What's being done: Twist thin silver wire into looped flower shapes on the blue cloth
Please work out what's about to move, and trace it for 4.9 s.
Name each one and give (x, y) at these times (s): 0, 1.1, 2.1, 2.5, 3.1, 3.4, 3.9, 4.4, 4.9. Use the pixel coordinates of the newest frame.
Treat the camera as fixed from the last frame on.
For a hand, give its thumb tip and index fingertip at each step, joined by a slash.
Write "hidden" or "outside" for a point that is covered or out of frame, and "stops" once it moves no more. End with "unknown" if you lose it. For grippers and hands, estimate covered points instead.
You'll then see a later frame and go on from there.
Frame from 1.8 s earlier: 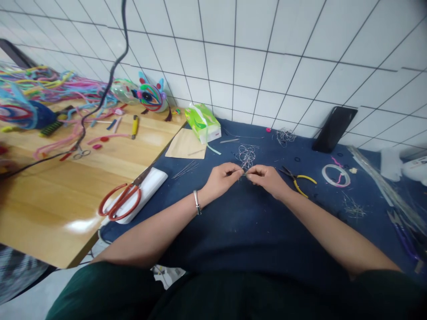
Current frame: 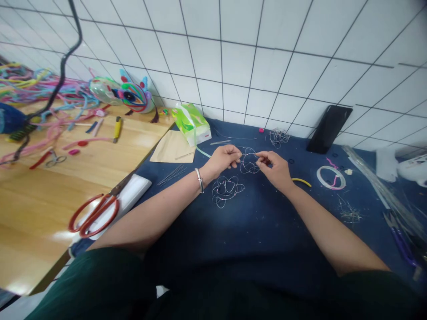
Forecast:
looped silver wire flower: (249, 162) (253, 159) (255, 169) (256, 171) (259, 174) (261, 174) (259, 171) stops
left hand: (242, 154)/(241, 157) (247, 162)/(250, 164) (249, 172)/(250, 172) (249, 173)/(250, 174) (255, 174)/(255, 173) (253, 174)/(256, 172) (250, 171)/(255, 168) (248, 170)/(251, 169) (250, 171)/(252, 171)
right hand: (261, 163)/(256, 156) (262, 162)/(260, 153) (263, 171)/(255, 163) (260, 175)/(257, 167) (265, 175)/(257, 167) (266, 175)/(260, 168) (265, 172)/(260, 163) (261, 170)/(257, 161) (260, 170)/(256, 160)

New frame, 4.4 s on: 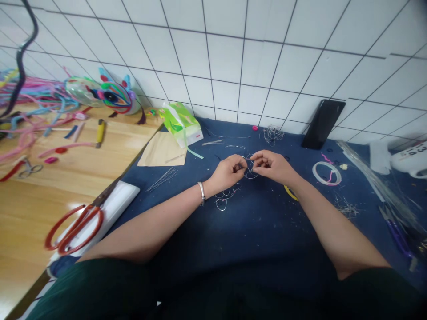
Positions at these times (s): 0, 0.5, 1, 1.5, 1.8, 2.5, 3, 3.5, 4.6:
looped silver wire flower: (251, 167) (251, 169) (250, 169) (247, 161) (245, 158) (243, 157) (245, 167) stops
left hand: (242, 170)/(246, 170) (245, 172)/(246, 172) (245, 171)/(247, 171) (243, 171)/(248, 170) (243, 175)/(248, 173) (246, 180)/(251, 179) (248, 172)/(243, 162) (247, 174)/(243, 159) (236, 163)/(235, 162)
right hand: (256, 170)/(251, 160) (255, 170)/(250, 160) (254, 170)/(250, 159) (254, 167)/(256, 155) (254, 168)/(256, 157) (254, 170)/(251, 169) (253, 174)/(246, 167) (252, 178)/(244, 177) (252, 178)/(244, 176)

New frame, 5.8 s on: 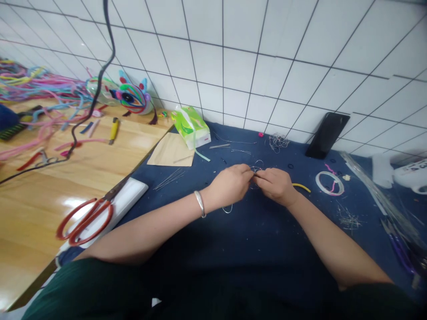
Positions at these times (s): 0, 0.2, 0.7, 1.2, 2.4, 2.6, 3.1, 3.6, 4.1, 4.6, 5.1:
looped silver wire flower: (257, 172) (257, 170) (255, 170) (252, 170) (251, 165) (255, 166) (250, 166) (245, 162) (246, 171) (250, 174) (249, 174)
left hand: (249, 181)/(254, 178) (252, 183)/(257, 173) (250, 182)/(256, 166) (247, 179)/(254, 173) (247, 174)/(248, 175) (246, 174)/(249, 177) (247, 173)/(247, 174) (241, 161)/(239, 160) (242, 167)/(239, 166) (246, 171)/(245, 167) (246, 175)/(244, 171)
right hand: (259, 181)/(252, 180) (260, 179)/(254, 177) (257, 176)/(255, 168) (259, 177)/(255, 167) (270, 161)/(268, 157) (265, 165)/(262, 163) (259, 177)/(256, 176) (268, 170)/(263, 163) (252, 181)/(253, 163) (255, 177)/(252, 173) (255, 183)/(252, 174)

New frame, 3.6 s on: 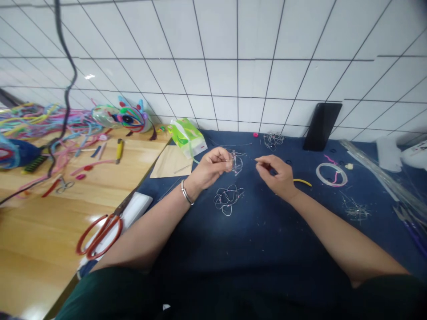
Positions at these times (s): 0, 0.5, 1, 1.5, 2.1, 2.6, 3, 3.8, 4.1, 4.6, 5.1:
looped silver wire flower: (237, 164) (239, 172) (244, 175) (243, 175) (216, 168) (210, 167) (227, 180) (231, 176) stops
left hand: (232, 164)/(231, 163) (235, 170)/(232, 169) (240, 172)/(239, 168) (240, 177)/(237, 173) (213, 167)/(208, 162) (207, 165)/(199, 160) (224, 179)/(217, 174) (229, 175)/(223, 170) stops
right hand: (260, 169)/(255, 163) (246, 181)/(246, 164) (249, 177)/(246, 174) (249, 183)/(246, 175) (249, 179)/(244, 169) (247, 179)/(243, 177) (243, 184)/(237, 173) (247, 181)/(238, 166) (248, 184)/(236, 173) (247, 185)/(236, 177) (247, 182)/(241, 171)

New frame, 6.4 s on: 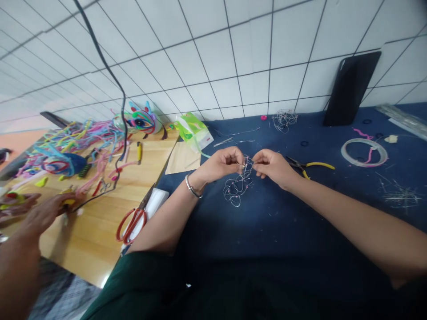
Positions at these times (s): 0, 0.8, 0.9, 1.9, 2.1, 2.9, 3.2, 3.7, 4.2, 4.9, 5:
looped silver wire flower: (247, 167) (249, 168) (249, 168) (251, 164) (250, 163) (251, 159) stops
left hand: (244, 168)/(241, 165) (244, 169)/(249, 162) (245, 172)/(250, 162) (243, 168)/(250, 154) (244, 166)/(250, 151) (245, 163)/(247, 147) stops
right hand: (253, 166)/(255, 161) (253, 169)/(250, 165) (253, 167)/(251, 166) (257, 161)/(256, 161) (258, 161)/(257, 161) (259, 158)/(258, 157) (259, 159)/(258, 156) (260, 159)/(258, 157) (259, 159)/(259, 157) (260, 155)/(257, 153) (260, 155)/(257, 153)

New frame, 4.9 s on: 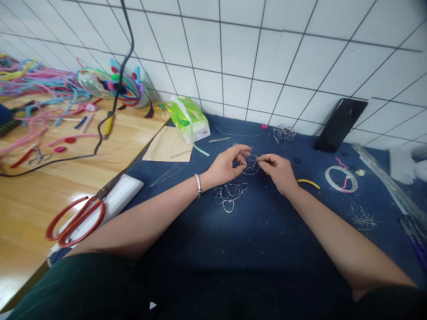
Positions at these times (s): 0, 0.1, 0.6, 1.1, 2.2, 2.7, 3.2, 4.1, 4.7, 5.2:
left hand: (244, 166)/(252, 149) (244, 169)/(253, 151) (242, 168)/(255, 155) (244, 167)/(254, 153) (245, 170)/(256, 157) (241, 165)/(249, 161) (241, 168)/(247, 171) (248, 171)/(252, 163) stops
right hand: (261, 163)/(258, 160) (261, 163)/(258, 160) (257, 167)/(256, 159) (255, 170)/(254, 157) (254, 173)/(251, 165) (256, 173)/(253, 172) (257, 173)/(253, 172) (257, 172)/(255, 169) (258, 172)/(256, 168) (258, 169)/(255, 164)

